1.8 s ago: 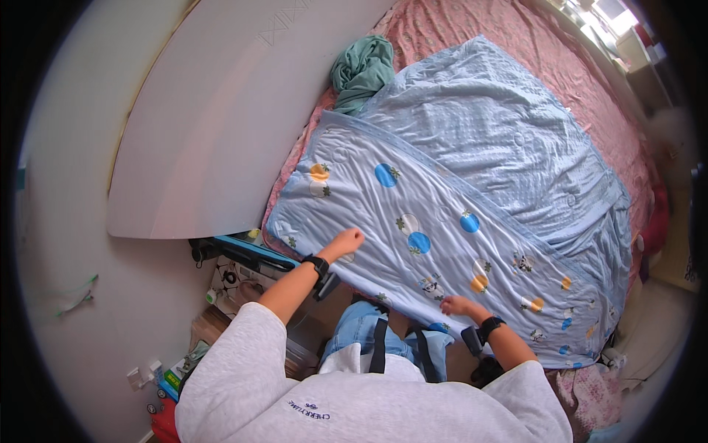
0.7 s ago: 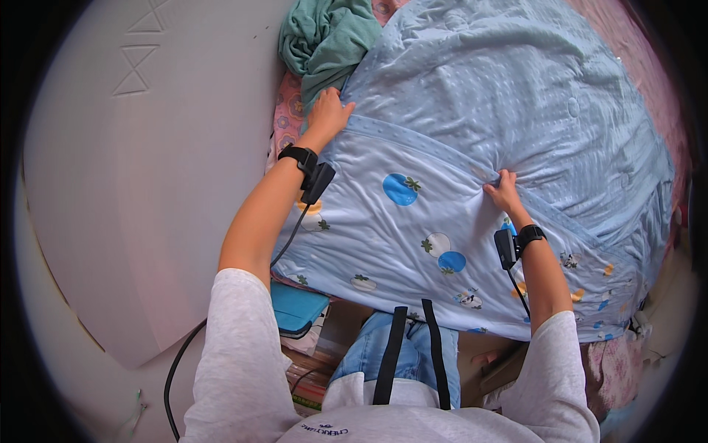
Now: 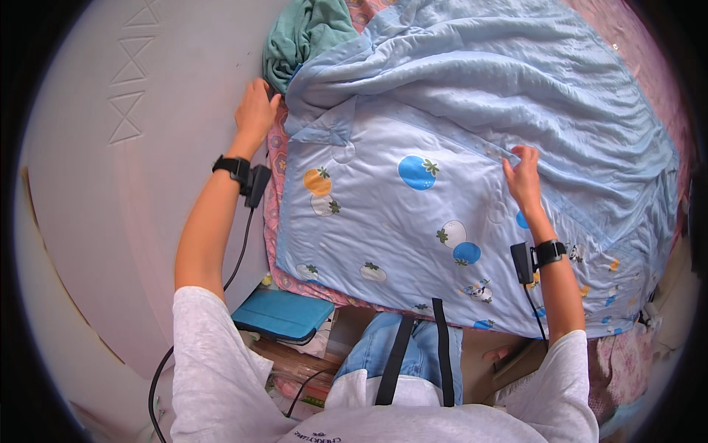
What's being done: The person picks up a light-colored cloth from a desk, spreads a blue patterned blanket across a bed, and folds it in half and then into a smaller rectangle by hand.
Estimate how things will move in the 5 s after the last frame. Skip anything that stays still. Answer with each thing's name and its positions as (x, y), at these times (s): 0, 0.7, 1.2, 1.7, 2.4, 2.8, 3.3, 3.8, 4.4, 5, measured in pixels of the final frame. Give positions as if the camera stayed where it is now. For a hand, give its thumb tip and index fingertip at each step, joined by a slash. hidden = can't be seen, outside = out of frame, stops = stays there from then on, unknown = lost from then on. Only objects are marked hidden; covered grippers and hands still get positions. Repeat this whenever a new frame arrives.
light blue patterned blanket: (470, 161) (476, 160) (491, 163) (506, 166) (480, 199) (491, 208) (487, 205) (480, 210) (478, 200) (471, 203)
left hand: (277, 97)/(266, 94) (287, 253)/(280, 243) (396, 26)/(389, 22) (439, 11)/(430, 12) (430, 178)/(439, 152) (398, 250)/(400, 249) (339, 285)/(339, 283) (343, 295)/(346, 295) (306, 150)/(309, 150) (307, 106)/(325, 109)
right hand: (503, 165)/(511, 160) (464, 191)/(474, 184) (472, 192)/(488, 186) (472, 193)/(489, 184) (480, 189)/(489, 179) (516, 217)/(498, 204) (544, 225)/(535, 218) (504, 205)/(501, 215) (418, 244)/(427, 264) (376, 255)/(376, 241)

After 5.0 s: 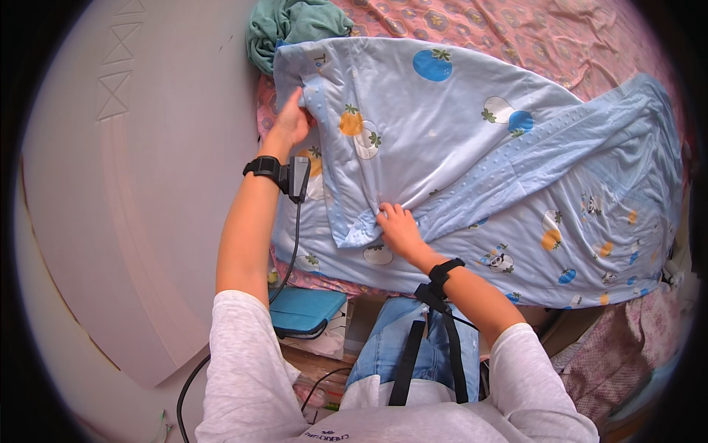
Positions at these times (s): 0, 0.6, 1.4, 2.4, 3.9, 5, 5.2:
light blue patterned blanket: (476, 172) (479, 168) (475, 163) (483, 172) (513, 193) (502, 184) (498, 179)
left hand: (294, 86)/(312, 87) (342, 201)/(335, 214) (337, 219)/(341, 220) (258, 235)/(254, 225) (488, 286)/(486, 279) (497, 300)/(487, 291) (494, 308)/(489, 300)
right hand: (384, 232)/(382, 216) (438, 183)/(438, 179) (568, 185)/(562, 179) (524, 286)/(517, 279) (620, 240)/(615, 235) (544, 263)/(540, 269) (558, 254)/(555, 254)

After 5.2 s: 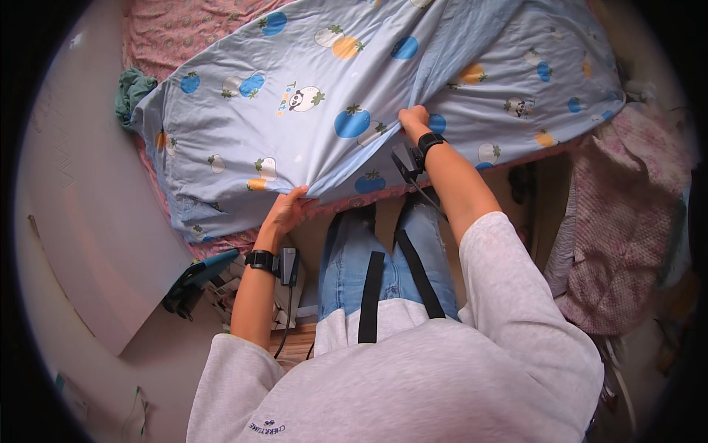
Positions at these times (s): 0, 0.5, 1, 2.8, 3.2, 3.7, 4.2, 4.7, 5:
light blue patterned blanket: (354, 97) (401, 86) (392, 95) stops
left hand: (309, 186)/(314, 184) (307, 184)/(308, 185) (428, 259)/(411, 262) (429, 222)/(429, 224) (430, 217)/(425, 216) (430, 216)/(426, 218) (446, 247)/(444, 239) (438, 234)/(419, 225) (431, 265)/(425, 265)
right hand: (410, 113)/(414, 117) (545, 87)/(537, 91) (487, 228)/(497, 232) (482, 180)/(481, 177) (473, 163)/(473, 160) (506, 207)/(504, 204) (507, 239)/(504, 233) (516, 237)/(513, 232) (519, 229)/(518, 231)

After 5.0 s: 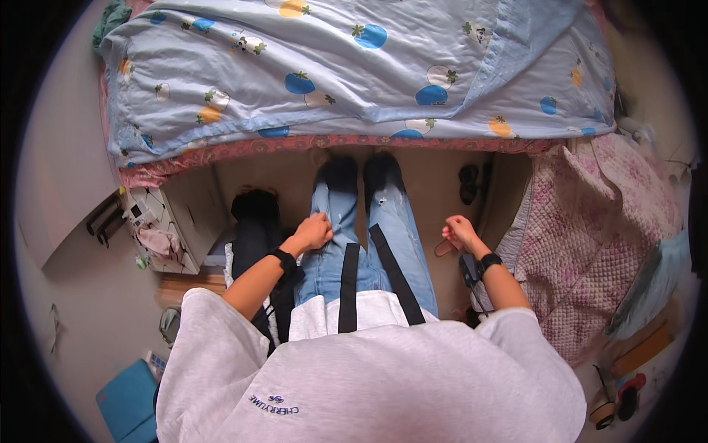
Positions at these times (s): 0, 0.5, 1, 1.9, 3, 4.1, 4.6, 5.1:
light blue patterned blanket: (354, 64) (354, 64) (354, 64) (354, 64) (359, 61) (293, 65) (284, 56) (206, 41)
left hand: (332, 232)/(327, 231) (289, 199)/(293, 214) (291, 206)/(299, 213) (308, 211)/(314, 216) (290, 114)/(295, 122) (167, 134)/(153, 149) (152, 141)/(155, 142) unknown
right hand: (449, 220)/(449, 221) (412, 165)/(407, 167) (387, 166)/(375, 172) (404, 184)/(408, 171) (460, 101)/(457, 113) (306, 134)/(311, 146) (308, 118)/(305, 123) (209, 74)/(210, 71)

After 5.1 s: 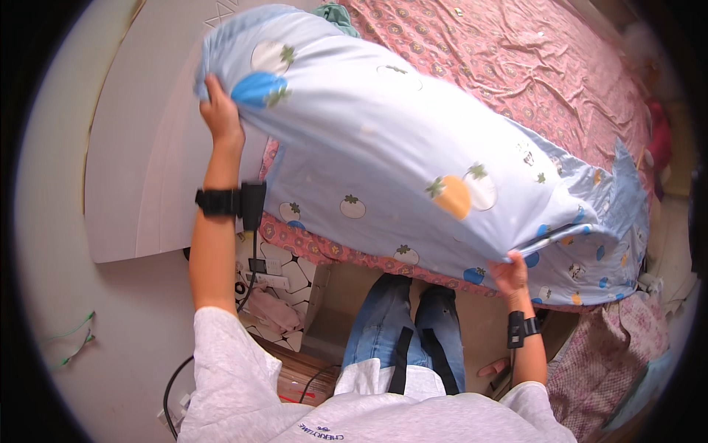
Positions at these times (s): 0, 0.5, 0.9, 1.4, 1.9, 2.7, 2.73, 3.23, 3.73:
light blue patterned blanket: (431, 161) (431, 179) (454, 182) (522, 216) (554, 237) (566, 241) (570, 243) (589, 242) (593, 245)
left hand: (209, 80)/(225, 82) (257, 198)/(260, 201) (281, 216)/(288, 223) (448, 248)/(450, 252) (408, 248)/(408, 249) (544, 280)/(537, 292) (548, 279)/(543, 290) (535, 287)/(529, 288) (532, 283)/(525, 287)
right hand: (512, 253)/(506, 245) (462, 270)/(456, 269) (456, 272)/(452, 272) (467, 260)/(463, 257) (568, 246)/(559, 232) (557, 280)/(551, 276) (557, 280)/(550, 276) (587, 263)/(587, 264) (600, 290)/(599, 288)

